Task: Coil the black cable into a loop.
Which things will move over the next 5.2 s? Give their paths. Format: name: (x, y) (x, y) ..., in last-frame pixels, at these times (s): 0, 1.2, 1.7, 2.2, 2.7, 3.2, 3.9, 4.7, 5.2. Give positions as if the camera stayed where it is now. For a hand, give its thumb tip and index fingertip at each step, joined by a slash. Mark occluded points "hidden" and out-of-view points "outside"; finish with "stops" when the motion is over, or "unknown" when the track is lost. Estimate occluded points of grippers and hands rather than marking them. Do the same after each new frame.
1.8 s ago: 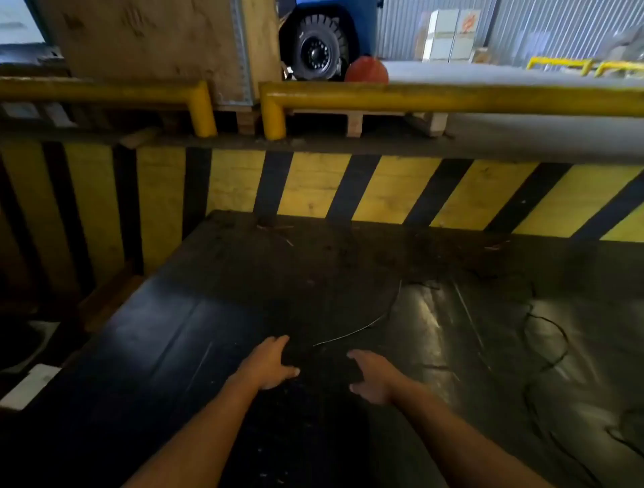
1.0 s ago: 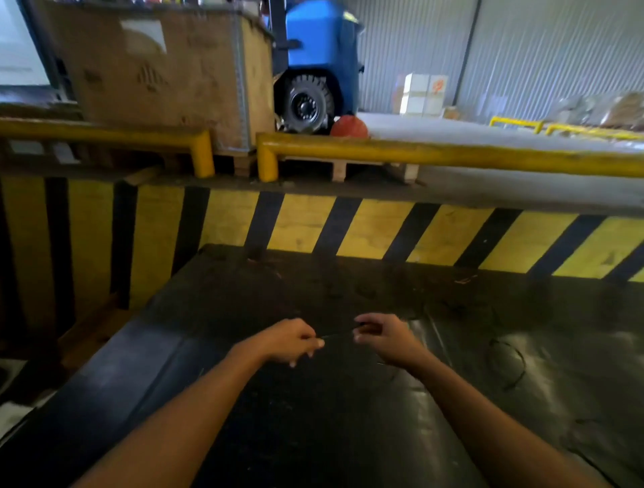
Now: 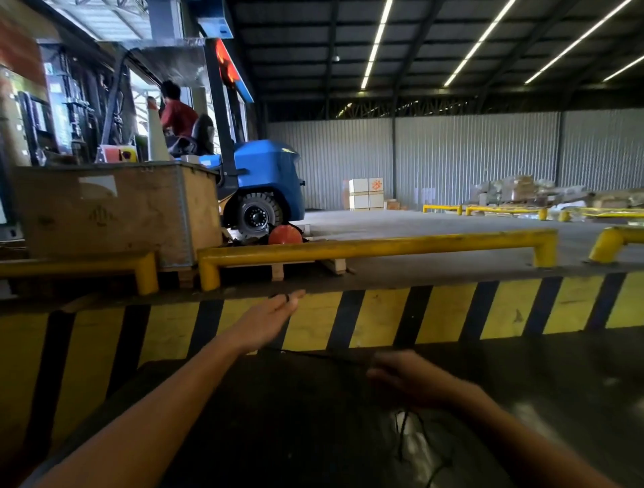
black cable: (347, 360) (352, 325) (301, 325) (351, 362) (326, 326) (356, 346) (337, 365) (306, 334) (357, 277)
left hand: (298, 296)/(307, 286) (352, 337)/(367, 342) (327, 271)/(337, 258) (374, 326)/(404, 328) (352, 299)/(369, 294) (376, 312)/(405, 310) (355, 356)/(359, 368) (328, 340)/(320, 358) (363, 241)/(393, 233)
right hand: (370, 370)/(366, 376) (385, 280)/(385, 284) (341, 411)/(332, 415) (394, 316)/(394, 331) (375, 365)/(368, 368) (399, 323)/(390, 334) (385, 316)/(385, 321) (392, 328)/(388, 332) (347, 367)/(341, 375)

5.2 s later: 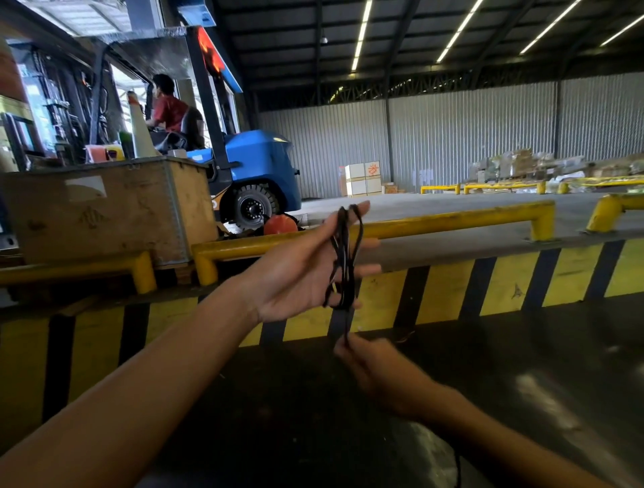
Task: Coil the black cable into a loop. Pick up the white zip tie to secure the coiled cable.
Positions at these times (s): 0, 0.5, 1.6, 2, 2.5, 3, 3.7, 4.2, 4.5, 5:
black cable: (345, 260) (321, 337) (347, 346) (361, 282) (337, 330) (353, 311) (338, 375) outside outside outside
left hand: (337, 220)/(370, 210) (339, 319)/(339, 328) (365, 315)/(380, 323) (353, 240)/(387, 239) (354, 308)/(363, 318) (346, 241)/(360, 294) (338, 291)/(335, 339) (297, 439)/(298, 458) outside outside
right hand: (334, 349)/(330, 358) (377, 303)/(377, 307) (405, 269)/(402, 273) (340, 353)/(331, 358) (385, 306)/(376, 308) (378, 292)/(354, 287) (344, 333)/(327, 337) outside outside outside

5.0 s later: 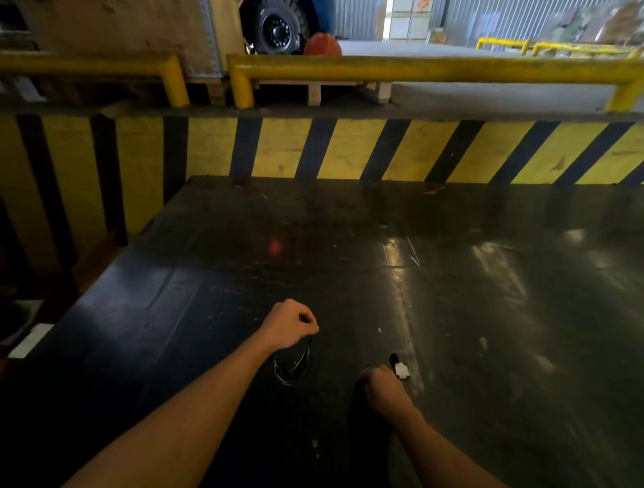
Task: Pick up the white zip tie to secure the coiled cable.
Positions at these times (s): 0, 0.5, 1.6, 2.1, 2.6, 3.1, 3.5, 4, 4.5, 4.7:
black cable: (293, 356) (310, 285) (340, 156) (344, 147) (364, 131) (370, 136) (366, 133) (357, 130) (371, 145) (377, 156)
white and black cable tie: (367, 310) (364, 234) (372, 102) (402, 71) (376, 78) (383, 71) (379, 60) (369, 61) (392, 81) (406, 94)
left hand: (318, 329)/(321, 329) (343, 251)/(339, 259) (372, 95)/(359, 123) (363, 87)/(370, 99) (366, 66)/(371, 78) (372, 64)/(384, 74) (364, 66)/(365, 81) (356, 66)/(357, 81) (378, 69)/(378, 91) (392, 111)/(390, 103)
right hand: (370, 384)/(364, 381) (366, 237)/(364, 227) (378, 104)/(369, 106) (431, 67)/(421, 71) (392, 79)/(383, 84) (400, 69)/(386, 71) (389, 69)/(396, 46) (373, 84)/(371, 81) (396, 94)/(406, 76) (406, 110)/(429, 75)

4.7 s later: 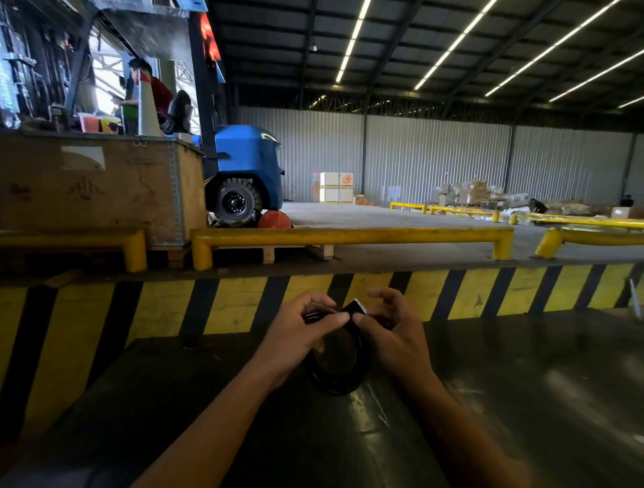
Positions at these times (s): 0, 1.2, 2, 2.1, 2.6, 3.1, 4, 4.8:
black cable: (337, 352) outside (351, 380) (351, 365) (353, 333) (357, 331) (392, 316) (409, 329)
white and black cable tie: (354, 309) hidden hidden hidden hidden (388, 340) (419, 341) (432, 362)
white and black cable tie: hidden outside (379, 365) (379, 352) (386, 312) (422, 290) (434, 295) (410, 314)
left hand: (345, 315)/(341, 306) outside (369, 347)/(371, 359) (369, 332)/(371, 346) (374, 296)/(377, 310) (377, 285)/(378, 302) (378, 309)/(379, 307) (396, 309)/(401, 305)
right hand: (355, 312)/(367, 290) outside (373, 356)/(369, 348) (371, 344)/(373, 340) (388, 310)/(388, 315) (419, 294)/(418, 281) (434, 299)/(430, 289) (411, 316)/(406, 308)

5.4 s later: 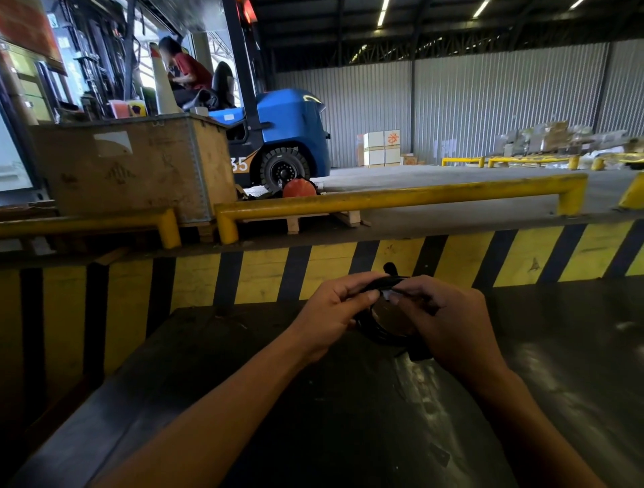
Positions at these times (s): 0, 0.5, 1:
black cable: (388, 314) (403, 327) (396, 334)
white and black cable tie: (419, 351) (411, 366) (385, 377)
white and black cable tie: (389, 290) (408, 292) (414, 300)
left hand: (371, 293)/(390, 272) (379, 304)/(403, 286) (379, 327)/(379, 294)
right hand: (394, 297)/(390, 283) (408, 289)/(409, 281) (417, 297)/(422, 280)

